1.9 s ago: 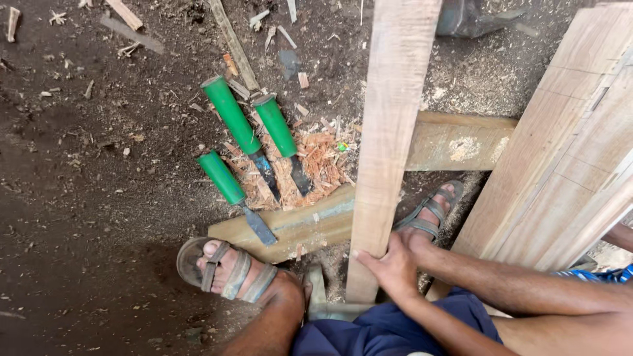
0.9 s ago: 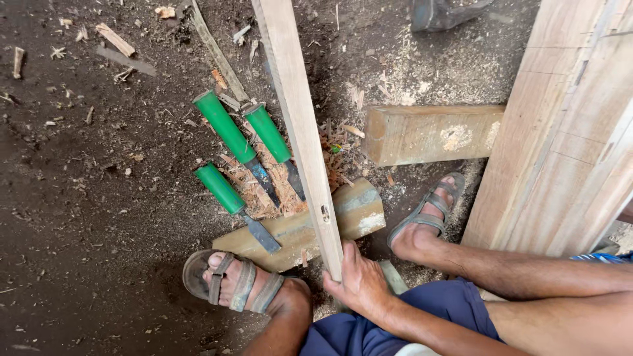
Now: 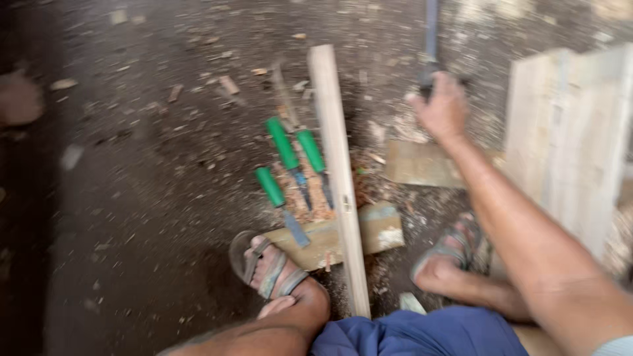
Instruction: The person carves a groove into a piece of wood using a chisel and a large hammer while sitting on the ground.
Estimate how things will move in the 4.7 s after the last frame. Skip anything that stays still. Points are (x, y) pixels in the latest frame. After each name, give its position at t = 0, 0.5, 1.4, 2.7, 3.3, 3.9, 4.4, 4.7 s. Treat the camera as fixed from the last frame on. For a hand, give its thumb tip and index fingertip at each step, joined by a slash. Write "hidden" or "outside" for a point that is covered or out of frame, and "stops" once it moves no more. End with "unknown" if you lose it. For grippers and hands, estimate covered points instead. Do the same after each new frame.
large adze-shaped hammer: (432, 54) (398, 53) (495, 201) (567, 237) (545, 203) (509, 174) (510, 183) (609, 92)
long green-handled chisel: (292, 165) (292, 165) (292, 165) (292, 165) (292, 165) (267, 154) (296, 133) (339, 137)
wide green-handled chisel: (318, 168) (318, 168) (318, 168) (318, 168) (307, 159) (330, 206) stops
left hand: (291, 302)/(293, 289) (280, 300)/(283, 287) (204, 320)/(209, 301) (274, 151)/(267, 150) (302, 151)/(280, 138) (276, 142)/(251, 142) (319, 128)/(302, 119) (390, 129)/(360, 109)
right hand: (408, 97)/(428, 82) (397, 87)/(420, 60) (614, 85)/(596, 109) (582, 166)/(618, 154) (591, 144)/(615, 144) (597, 171)/outside (476, 170)/(475, 165) (530, 107)/(553, 111)

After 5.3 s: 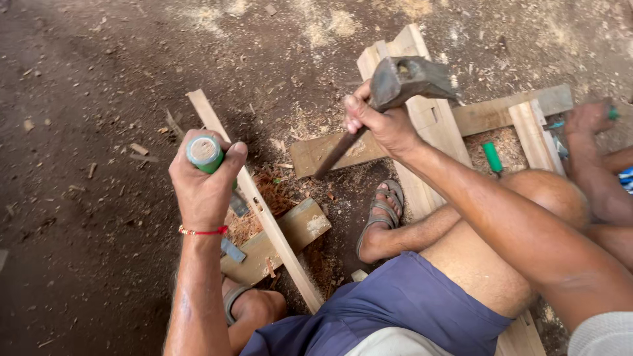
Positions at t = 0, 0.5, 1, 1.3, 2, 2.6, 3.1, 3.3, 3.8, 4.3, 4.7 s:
large adze-shaped hammer: (376, 107) (373, 105) (376, 103) (362, 114) (368, 102) (362, 105) (362, 105) (361, 104) (361, 112) (342, 141) (344, 170)
long green-handled chisel: (211, 164) (221, 164) (245, 170) (244, 167) (249, 185) (244, 187) (246, 186) (253, 183) (257, 190) (268, 197) (263, 200)
left hand: (241, 144)/(227, 148) (250, 147)/(237, 149) (273, 161)/(259, 159) (270, 159)/(256, 154) (270, 167)/(256, 168) (265, 170)/(252, 171) (267, 170)/(254, 171) (270, 167)/(257, 167) (276, 177)/(263, 175) (282, 186)/(270, 179) (288, 189)/(274, 170)
right hand: (352, 100)/(357, 109) (331, 108)/(345, 110) (338, 98)/(347, 98) (332, 114)/(341, 110) (339, 99)/(345, 95) (328, 110)/(333, 105) (326, 111)/(332, 106) (326, 109)/(331, 105) (321, 125)/(326, 120) (309, 182)/(304, 156) (313, 184)/(320, 179)

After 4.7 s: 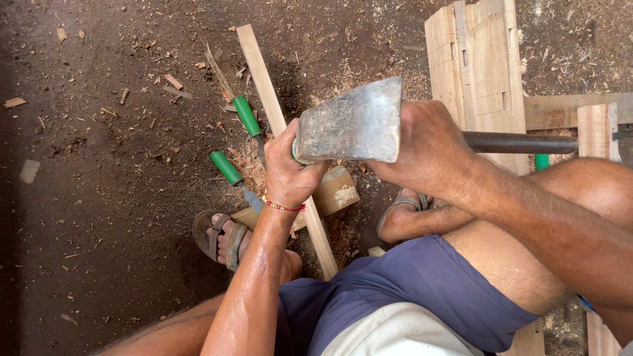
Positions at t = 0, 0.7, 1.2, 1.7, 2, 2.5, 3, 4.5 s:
large adze-shaped hammer: (401, 136) (407, 139) (388, 136) (387, 137) (418, 93) (438, 79) (435, 70) (432, 76)
long green-handled chisel: (300, 154) hidden hidden (299, 153) (283, 112) (288, 126) (286, 131) (298, 139)
left hand: (333, 147)/(323, 123) (333, 152)/(317, 122) (325, 164)/(320, 145) (328, 160)/(316, 122) (324, 96)/(302, 103) (326, 118)/(307, 118) (320, 124)/(304, 124) (325, 132)/(312, 130)
right hand: (363, 146)/(371, 142) (363, 161)/(354, 137) (345, 151)/(340, 133) (345, 153)/(349, 139) (372, 85)/(389, 94) (397, 71)/(410, 75) (397, 63)/(408, 65) (387, 73)/(401, 74)

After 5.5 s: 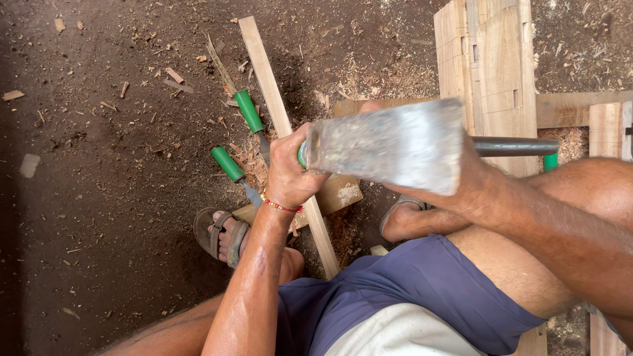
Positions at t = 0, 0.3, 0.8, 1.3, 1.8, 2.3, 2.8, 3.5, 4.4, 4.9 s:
large adze-shaped hammer: (410, 146) (412, 150) (457, 157) (480, 94) (463, 79) (462, 86) (454, 111) (423, 117) stops
long green-handled chisel: (304, 156) (302, 158) (296, 154) (284, 139) (290, 137) (312, 137) (286, 141) (302, 143) (291, 131) (283, 137)
left hand: (335, 156)/(326, 136) (331, 158)/(327, 132) (332, 146)/(315, 143) (319, 125)/(302, 126) (320, 128)/(306, 125) (339, 140)/(329, 133) (315, 133)/(302, 132) (327, 136)/(319, 130) (319, 121)/(307, 120) (314, 133)/(302, 128)
right hand: (368, 178)/(342, 137) (372, 185)/(355, 155) (372, 150)/(387, 142) (394, 124)/(425, 128) (387, 114)/(407, 104) (383, 122)/(404, 121) (372, 145)/(388, 132) (364, 155)/(377, 137) (365, 161)/(376, 134) (366, 164)/(375, 134)

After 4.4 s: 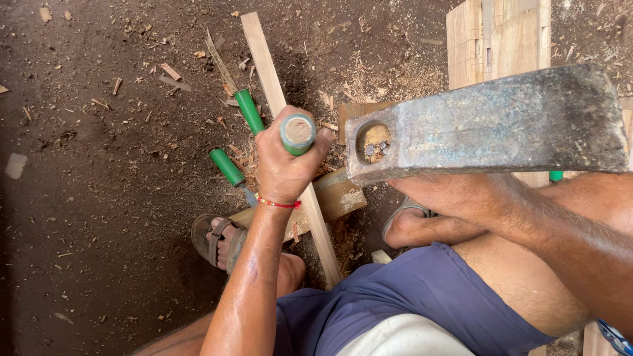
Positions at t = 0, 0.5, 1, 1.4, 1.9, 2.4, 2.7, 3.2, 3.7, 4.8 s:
large adze-shaped hammer: (445, 133) (442, 136) (439, 141) (441, 140) (433, 148) (423, 158) (418, 164) (440, 173) (455, 176) (494, 83)
long green-handled chisel: (298, 142) (289, 149) (316, 147) (310, 151) (304, 156) (304, 159) (305, 162) (307, 167) (304, 161) (307, 110)
left hand: (328, 133)/(315, 131) (323, 144)/(310, 140) (336, 146)/(331, 136) (335, 148)/(327, 139) (323, 152)/(320, 142) (344, 158)/(327, 147) (345, 168)/(338, 142) (348, 174)/(338, 142) (337, 167)/(331, 144) (335, 109)/(323, 98)
right hand: (380, 181)/(393, 153) (380, 184)/(392, 152) (379, 187)/(389, 152) (376, 191)/(386, 152) (375, 195)/(383, 151) (368, 209)/(370, 156) (365, 223)/(361, 165) (376, 216)/(378, 168) (381, 205)/(394, 170) (461, 64)/(465, 82)

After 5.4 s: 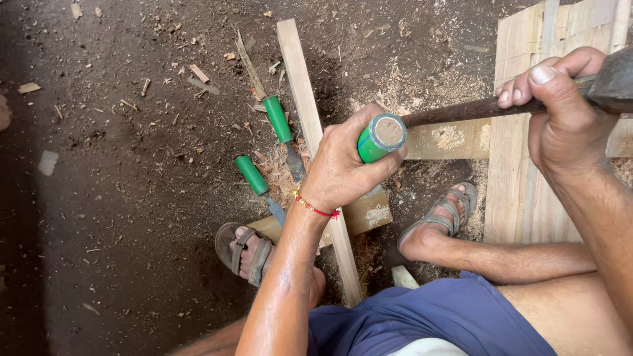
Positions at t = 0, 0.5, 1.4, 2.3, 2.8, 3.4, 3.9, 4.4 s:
large adze-shaped hammer: (554, 97) (578, 89) (572, 118) (487, 228) (463, 200) (445, 197) (552, 113) (560, 104)
long green-handled chisel: (372, 147) (315, 176) (353, 198) hidden hidden (336, 183) (388, 130) (410, 153)
left hand: (402, 154)/(392, 134) (357, 169)/(338, 167) (380, 192)/(369, 183) (380, 193)/(375, 180) (380, 188)/(375, 178) (363, 189)/(355, 177) (421, 139)/(411, 115) (429, 166)/(429, 142)
right hand: (539, 78)/(552, 99) (532, 74)/(547, 91) (456, 110)/(473, 110) (407, 239)/(436, 202) (381, 201)/(404, 181) (394, 192)/(415, 182) (492, 105)/(518, 105) (501, 97)/(530, 99)

